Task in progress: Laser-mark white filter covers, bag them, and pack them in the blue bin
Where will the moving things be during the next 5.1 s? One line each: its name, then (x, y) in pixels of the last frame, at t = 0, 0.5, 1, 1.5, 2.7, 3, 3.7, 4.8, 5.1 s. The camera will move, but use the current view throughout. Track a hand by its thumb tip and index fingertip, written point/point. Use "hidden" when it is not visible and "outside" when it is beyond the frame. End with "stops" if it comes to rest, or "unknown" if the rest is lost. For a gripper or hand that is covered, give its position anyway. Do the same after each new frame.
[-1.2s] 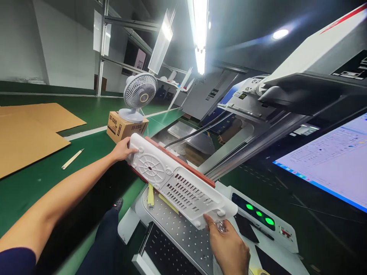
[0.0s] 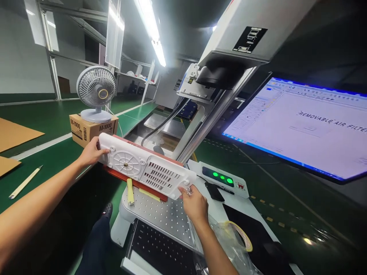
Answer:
clear plastic bag: (229, 248) (239, 255) (240, 256) (238, 261) outside hidden outside hidden hidden
left hand: (110, 149)/(104, 140) (123, 150)/(119, 133) (134, 144)/(132, 144) (132, 142)/(131, 143) (128, 161)/(128, 150) (103, 231)/(103, 218) outside outside outside
right hand: (181, 187)/(181, 189) (183, 186)/(186, 189) (184, 186)/(186, 187) (183, 186)/(184, 184) (227, 231)/(225, 233) outside outside/(204, 270) unknown

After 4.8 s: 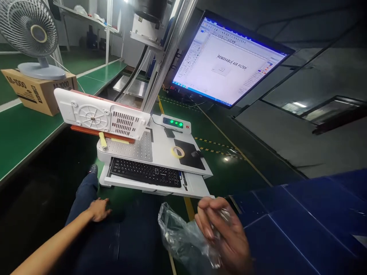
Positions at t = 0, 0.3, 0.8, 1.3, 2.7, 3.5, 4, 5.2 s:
clear plastic bag: (186, 241) (178, 237) (156, 222) (154, 239) (151, 234) (142, 219) (131, 207) (133, 173)
left hand: (111, 213)/(110, 204) (149, 231)/(154, 213) (113, 203)/(111, 215) (145, 264)/(149, 259) (125, 212)/(121, 232) (115, 206)/(104, 217) (105, 207)/(95, 221) (73, 107)/(75, 110)
right hand: (208, 206)/(208, 206) (238, 237)/(242, 238) (193, 196)/(197, 194) (148, 219)/(147, 216) (173, 223)/(168, 214) (161, 182)/(162, 186) (142, 179)/(146, 181) (142, 132)/(142, 135)

